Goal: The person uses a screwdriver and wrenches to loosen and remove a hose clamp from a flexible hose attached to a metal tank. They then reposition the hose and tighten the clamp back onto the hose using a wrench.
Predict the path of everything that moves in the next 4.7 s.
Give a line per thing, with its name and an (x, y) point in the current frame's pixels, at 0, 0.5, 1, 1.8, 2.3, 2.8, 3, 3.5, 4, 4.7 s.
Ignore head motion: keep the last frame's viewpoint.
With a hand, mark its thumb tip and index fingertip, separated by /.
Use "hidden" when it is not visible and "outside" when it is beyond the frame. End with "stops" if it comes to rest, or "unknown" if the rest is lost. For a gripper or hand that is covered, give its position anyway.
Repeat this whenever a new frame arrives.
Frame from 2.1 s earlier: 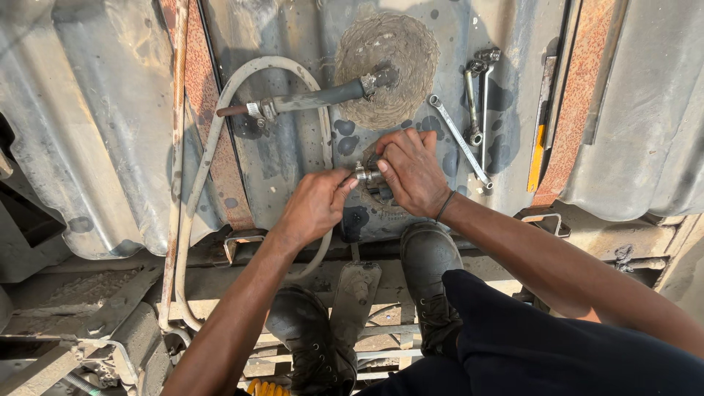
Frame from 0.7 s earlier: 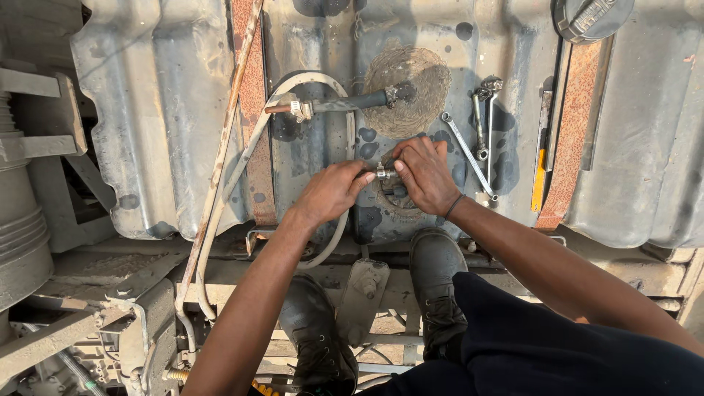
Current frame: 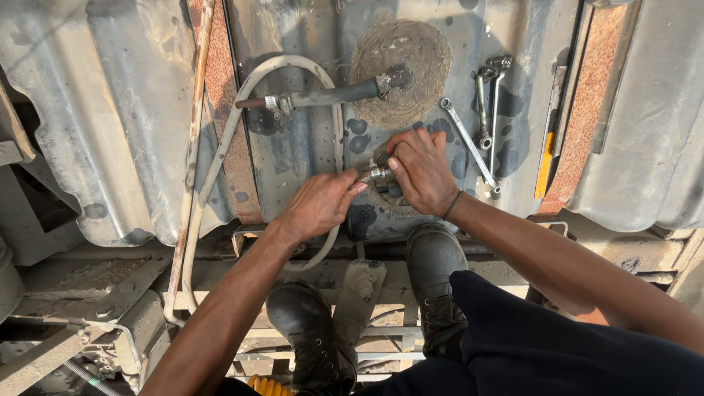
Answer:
beige flexible hose: (337, 119) (338, 121) (343, 128) (307, 211) (320, 223) (281, 263) (274, 249) (262, 240) (241, 192) (245, 203)
left hand: (361, 183)/(350, 186) (367, 181)/(353, 186) (391, 181)/(384, 172) (373, 196)/(384, 189) (310, 215)/(293, 179) (258, 222)/(272, 231) (257, 205)/(242, 199) (257, 235)/(251, 220) (205, 221)/(220, 216) (220, 216)/(210, 208)
right hand: (391, 160)/(395, 163) (394, 162)/(396, 163) (397, 181)/(396, 174) (411, 192)/(403, 180) (468, 170)/(474, 157) (448, 184)/(453, 171) (440, 186)/(443, 174) (442, 189)/(445, 177) (347, 254)/(343, 231) (381, 262)/(371, 253)

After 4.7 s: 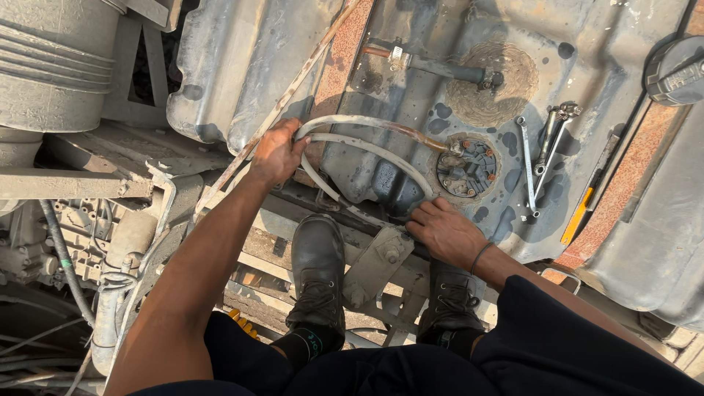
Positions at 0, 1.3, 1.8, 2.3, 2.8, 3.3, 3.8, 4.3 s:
beige flexible hose: (336, 137) (344, 153) (374, 169) (339, 151) (326, 146) (324, 142) (327, 142) (322, 140)
silver double-ended ring wrench: (528, 166) (528, 166) (529, 156) (529, 149) (492, 165) (506, 141) (512, 119) (479, 89)
left hand: (306, 142)/(300, 135) (324, 146)/(323, 132) (392, 143)/(394, 115) (446, 162)/(458, 136) (433, 140)/(430, 138) (439, 144)/(438, 139) stops
right hand: (422, 236)/(414, 228) (429, 208)/(444, 207) (510, 182)/(519, 181) (518, 159)/(531, 150) (484, 161)/(483, 154) (478, 146)/(481, 146) (589, 72)/(537, 110) (511, 27)/(489, 79)

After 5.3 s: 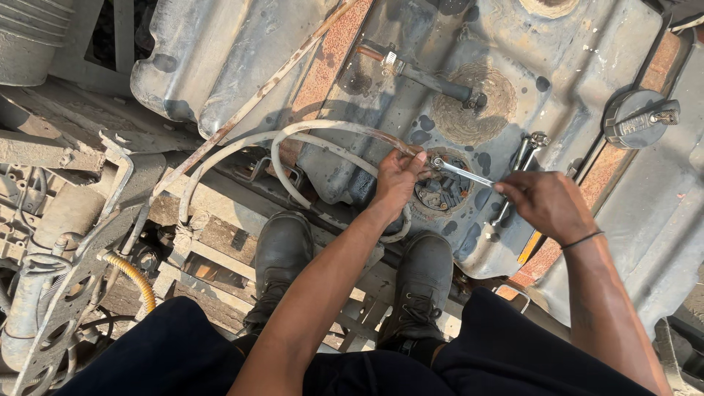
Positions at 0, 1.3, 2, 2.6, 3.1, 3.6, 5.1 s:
silver double-ended ring wrench: (489, 183) (508, 142) (459, 198) (490, 106) (446, 204) (447, 198) (446, 204)
right hand: (499, 188)/(502, 186) (451, 153)/(473, 156) (444, 161)/(445, 172) (438, 158)/(450, 151) (436, 159)/(430, 173) (439, 161)/(432, 175) (436, 179)/(432, 171)

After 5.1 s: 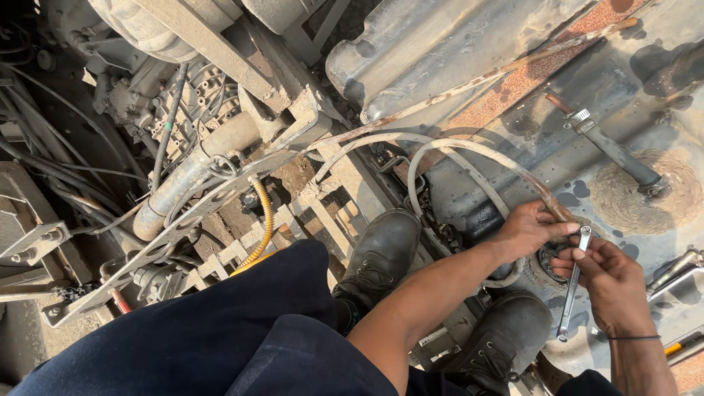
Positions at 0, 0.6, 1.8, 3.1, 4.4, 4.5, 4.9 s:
beige flexible hose: (445, 150) (463, 153) (464, 156) (471, 153) (494, 171) (494, 171) (487, 168)
silver double-ended ring wrench: (573, 284) (585, 277) (683, 276) (566, 283) (671, 305) (685, 302) (597, 288)
left hand: (573, 231)/(569, 224) (584, 232)/(582, 222) (584, 233)/(581, 224) (586, 239)/(583, 229) stops
right hand: (574, 254)/(571, 244) (590, 273)/(571, 287) (643, 259)/(657, 269) (587, 256)/(575, 265) (630, 265)/(632, 273) (629, 263)/(637, 271) (614, 264)/(595, 274)

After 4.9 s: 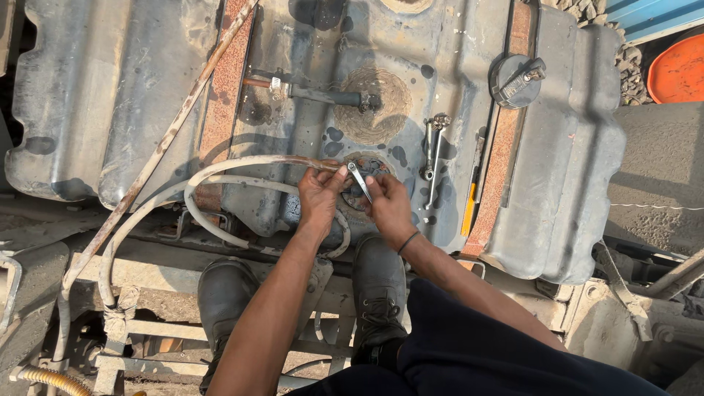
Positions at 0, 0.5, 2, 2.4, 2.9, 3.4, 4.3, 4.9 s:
beige flexible hose: (231, 179) (222, 174) (220, 174) (222, 175) (221, 173) (224, 177) (219, 174) (214, 176)
silver double-ended ring wrench: (371, 198) (407, 172) (364, 210) (367, 211) (369, 206) (406, 148) (368, 200) (395, 131)
right hand: (363, 174)/(363, 189) (370, 165)/(381, 175) (357, 179)/(354, 175) (363, 204)/(355, 203) (366, 210)/(357, 213) (377, 155)/(395, 156) (363, 197)/(359, 212) (364, 157)/(390, 144)

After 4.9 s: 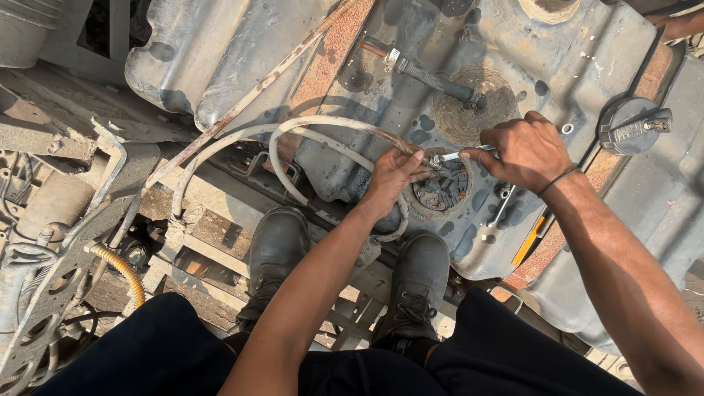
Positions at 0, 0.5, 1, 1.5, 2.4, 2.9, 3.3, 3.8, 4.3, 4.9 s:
silver double-ended ring wrench: (500, 144) (400, 227) (505, 145) (466, 182) (433, 199) (433, 210) (434, 204) (415, 208) (382, 159) (445, 82)
left hand: (419, 155)/(421, 154) (422, 154)/(422, 153) (429, 155)/(426, 151) (431, 156)/(421, 149) (423, 164)/(421, 157) (426, 162)/(424, 154) (425, 162)/(423, 154) (423, 170)/(423, 166) (367, 172)/(359, 166) (433, 56)/(452, 22)
right hand: (459, 160)/(488, 156) (408, 208)/(398, 218) (457, 158)/(480, 155) (446, 166)/(453, 182) (435, 189)/(429, 206) (437, 195)/(424, 205) (437, 193)/(424, 207) (417, 198)/(412, 206) (462, 161)/(466, 160) (466, 124)/(451, 116)

